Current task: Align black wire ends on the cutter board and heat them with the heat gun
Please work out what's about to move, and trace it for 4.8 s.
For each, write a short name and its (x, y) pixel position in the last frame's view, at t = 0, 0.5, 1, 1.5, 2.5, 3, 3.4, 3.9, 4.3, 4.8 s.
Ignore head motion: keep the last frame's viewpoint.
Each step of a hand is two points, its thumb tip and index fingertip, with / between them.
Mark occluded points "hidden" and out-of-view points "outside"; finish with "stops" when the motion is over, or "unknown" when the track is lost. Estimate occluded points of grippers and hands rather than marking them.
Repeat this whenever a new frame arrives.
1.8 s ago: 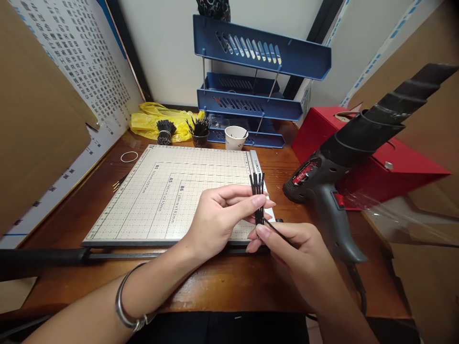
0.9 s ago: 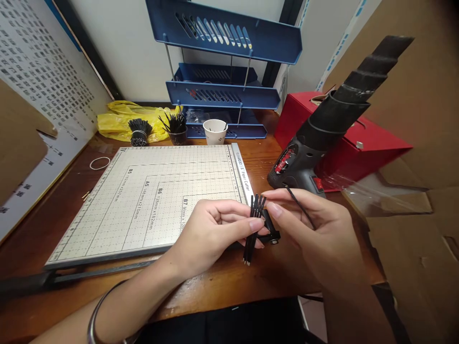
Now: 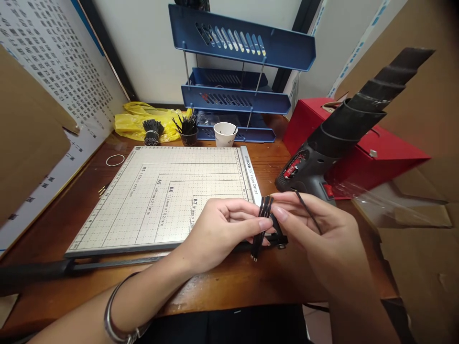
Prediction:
single short black wire: (308, 212) (308, 212) (307, 213) (308, 210) (318, 216) (297, 220) (278, 216) (287, 226) (285, 226) (280, 230)
left hand: (283, 225)/(273, 222) (281, 228)/(271, 220) (283, 227)/(274, 222) (285, 234)/(274, 221) (287, 227)/(272, 223) (283, 231)/(278, 225) (288, 238)/(281, 219) (285, 235)/(278, 216) (286, 230)/(279, 218) (285, 238)/(284, 221)
right hand: (272, 210)/(271, 199) (271, 209)/(271, 198) (271, 209)/(269, 201) (272, 207)/(271, 197) (277, 204)/(274, 210) (298, 208)/(271, 238) (272, 212)/(262, 213) (273, 213)/(276, 210) (272, 208)/(276, 214) (266, 208)/(267, 218)

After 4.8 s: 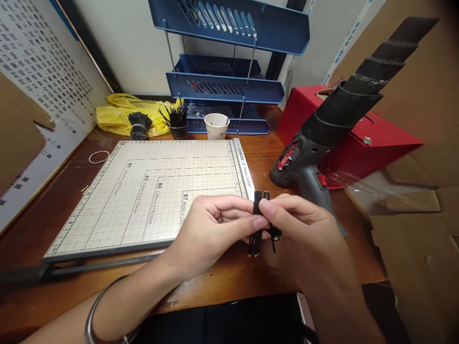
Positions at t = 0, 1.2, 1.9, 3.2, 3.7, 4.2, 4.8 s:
bundle of short black wires: (256, 223) (231, 190) (231, 192) (222, 182) (225, 180) (206, 160) (214, 168)
single short black wire: (271, 224) (224, 88) (222, 121) hidden hidden hidden hidden
left hand: (277, 231)/(275, 214) (241, 178)/(239, 185) (241, 181)/(239, 188) (239, 178)/(234, 173) (241, 184)/(237, 173) (213, 156)/(213, 156) (212, 155)/(219, 157)
right hand: (256, 201)/(258, 212) (227, 66)/(227, 74) (223, 108)/(227, 112) (220, 166)/(218, 167) (215, 163)/(224, 172) (209, 168)/(209, 178) (208, 169)/(223, 199)

